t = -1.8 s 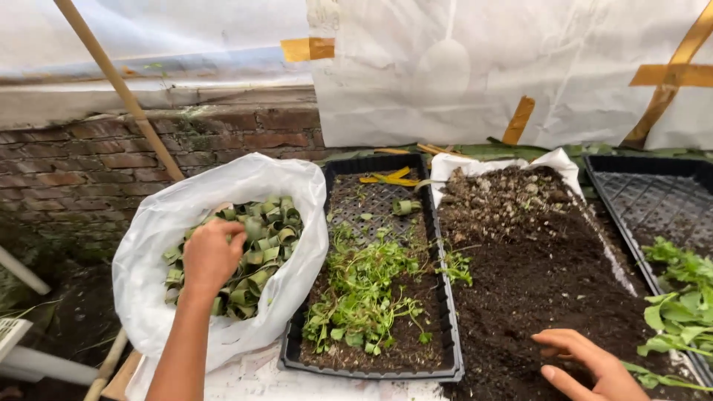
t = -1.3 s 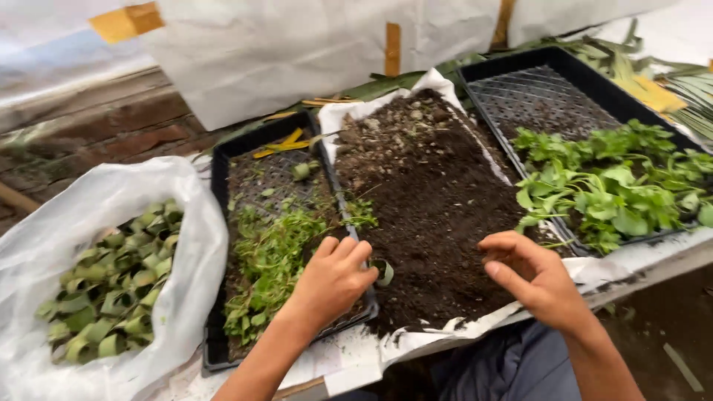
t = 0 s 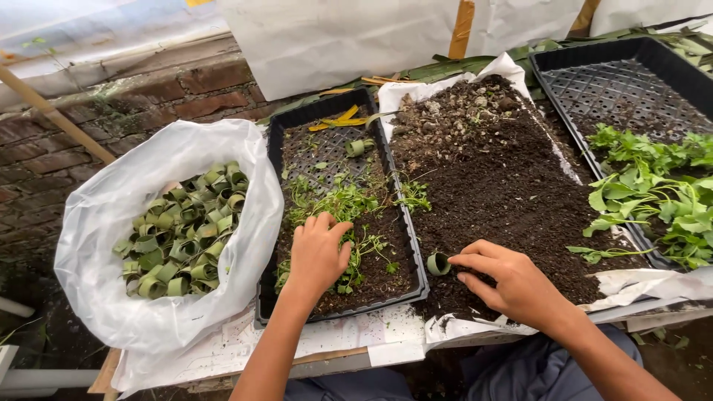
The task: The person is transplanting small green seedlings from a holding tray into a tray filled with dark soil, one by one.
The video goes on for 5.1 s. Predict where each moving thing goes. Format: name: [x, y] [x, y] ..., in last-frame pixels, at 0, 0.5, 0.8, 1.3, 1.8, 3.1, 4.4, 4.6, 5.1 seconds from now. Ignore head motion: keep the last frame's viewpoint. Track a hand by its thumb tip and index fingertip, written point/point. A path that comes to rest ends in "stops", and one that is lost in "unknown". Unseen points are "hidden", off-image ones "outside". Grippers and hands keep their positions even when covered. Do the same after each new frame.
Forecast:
small bunch of green seedlings: hidden hidden hidden hidden hidden [274, 233] [446, 289] [449, 293] [474, 294]
left hand: [346, 242]/[348, 229] [310, 259]/[303, 272] [343, 217]/[341, 208] [324, 271]/[330, 272] [287, 256]/[306, 234] [275, 224]/[284, 228] [361, 241]/[364, 247] [302, 215]/[307, 202] [295, 209]/[301, 212]
right hand: [461, 273]/[452, 264] [481, 285]/[470, 271] [501, 289]/[489, 276] [510, 320]/[497, 308] [526, 314]/[516, 289] [507, 342]/[497, 325] [447, 268]/[447, 257] [454, 274]/[450, 263] [474, 279]/[474, 276]

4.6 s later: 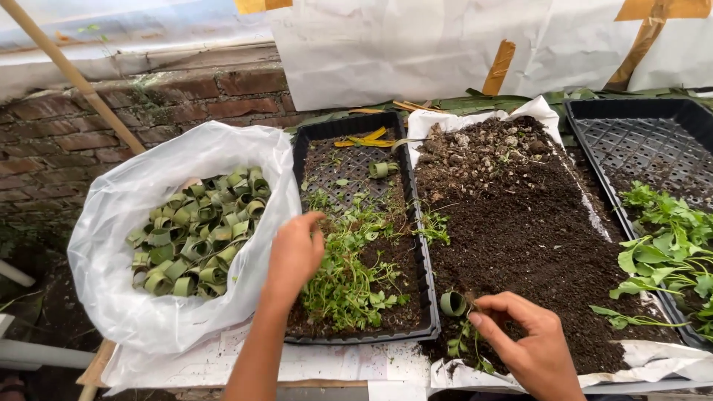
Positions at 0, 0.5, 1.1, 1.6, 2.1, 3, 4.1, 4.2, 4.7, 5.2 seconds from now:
rolled leaf pot: [452, 303] [452, 303] [452, 303] [452, 303] [452, 303] [452, 303] [452, 303] [452, 303] [526, 287] [527, 274]
small bunch of green seedlings: [466, 339] [490, 343] [435, 321] [367, 242] [430, 243] [318, 307] [326, 326] [324, 330] [358, 347] [398, 310]
left hand: [321, 233]/[326, 220] [311, 224]/[317, 228] [321, 208]/[320, 204] [373, 255]/[375, 235] [424, 248]/[434, 241] [325, 308]/[330, 298] [335, 329]/[340, 320] [339, 327]/[343, 321] [367, 347]/[369, 336] [406, 315]/[413, 304]
right hand: [473, 319]/[470, 306] [492, 326]/[491, 323] [423, 297]/[417, 279] [389, 247]/[376, 235] [461, 243]/[450, 221] [424, 225]/[420, 219] [420, 247]/[419, 224] [438, 306]/[434, 271] [529, 295]/[518, 278] [442, 275]/[444, 245]

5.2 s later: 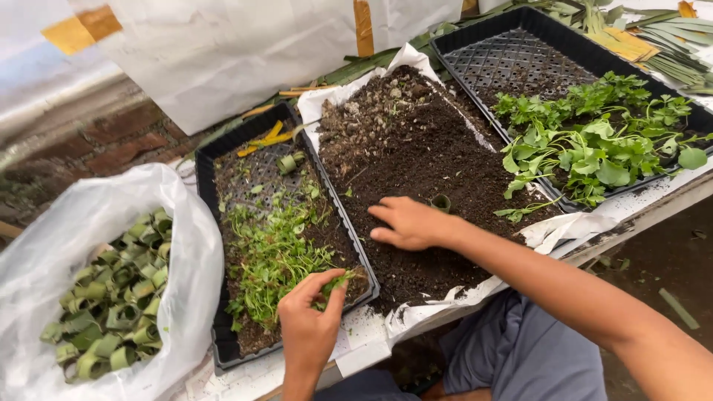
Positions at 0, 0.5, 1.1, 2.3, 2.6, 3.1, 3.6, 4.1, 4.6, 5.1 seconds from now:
small bunch of green seedlings: [335, 283] [387, 201] [431, 198] stops
left hand: [344, 284]/[348, 272] [389, 203]/[393, 193] [429, 200]/[436, 194] [433, 199]/[438, 195] [437, 199]/[441, 192] [434, 196]/[438, 191] [436, 198]/[439, 192] stops
right hand: [373, 235]/[369, 209] [409, 233]/[407, 226] [479, 137]/[467, 150] [461, 216]/[445, 203] [468, 220]/[447, 208] [458, 257]/[448, 241] [458, 201]/[445, 190] [457, 221]/[442, 208] [463, 224]/[443, 211] [469, 244]/[457, 240]

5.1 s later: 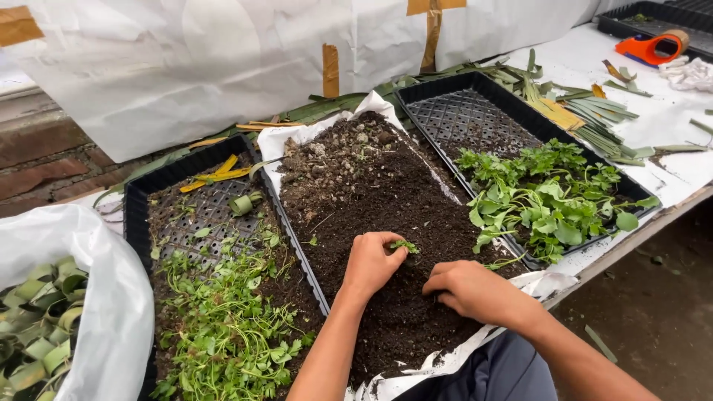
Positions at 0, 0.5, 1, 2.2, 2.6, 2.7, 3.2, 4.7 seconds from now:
rolled leaf pot: [409, 260] hidden hidden [465, 148] hidden hidden hidden hidden
small bunch of green seedlings: [403, 246] [405, 247] [402, 248] [465, 133] [469, 159] [468, 166] hidden hidden
left hand: [404, 253]/[407, 248] [404, 251]/[407, 248] [406, 252]/[408, 253] [407, 234]/[390, 211] [400, 225]/[385, 207] [402, 229]/[383, 210] [392, 243]/[381, 214] [1, 307]/outside
right hand: [439, 298]/[426, 293] [433, 272]/[418, 260] [435, 281]/[411, 260] [462, 153]/[458, 143] [482, 161]/[470, 151] [481, 163]/[469, 157] [437, 210]/[426, 196] [398, 271]/[396, 266]

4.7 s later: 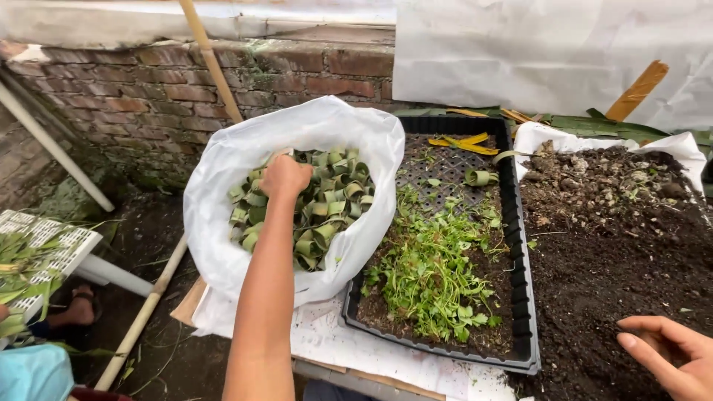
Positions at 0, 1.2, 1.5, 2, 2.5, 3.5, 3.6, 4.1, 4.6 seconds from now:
rolled leaf pot: hidden outside [633, 346] [621, 350] stops
left hand: [310, 167]/[299, 182] [541, 299]/[553, 288] [388, 283]/[395, 274] [416, 266]/[409, 262] [391, 290]/[385, 277] [426, 290]/[431, 270] [435, 309]/[441, 297] [424, 331]/[437, 321] [447, 294]/[436, 288]
right hand: [620, 338]/[618, 332] [701, 362]/outside [613, 357]/[617, 329] outside outside outside outside outside outside

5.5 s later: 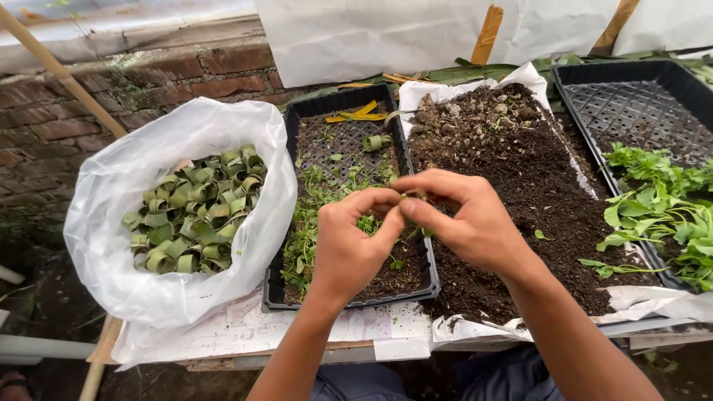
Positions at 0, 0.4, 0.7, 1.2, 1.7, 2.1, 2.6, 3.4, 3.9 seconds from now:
small bunch of green seedlings: [410, 203] [466, 211] [461, 223] [410, 249] [467, 220] [525, 269] [535, 273] [453, 245] [457, 251]
left hand: [405, 209]/[410, 206] [352, 240]/[353, 238] [350, 249]/[346, 246] [352, 225]/[355, 217] [382, 214]/[386, 204] [380, 243]/[377, 239] [381, 241]/[372, 235] [393, 206]/[395, 201] [447, 246]/[439, 232]
right hand: [407, 204]/[394, 181] [469, 199]/[455, 191] [480, 216]/[469, 210] [410, 227]/[396, 223] [465, 208]/[455, 203] [527, 250]/[523, 247] [536, 261]/[533, 258] [449, 231]/[444, 227] [447, 241]/[438, 236]

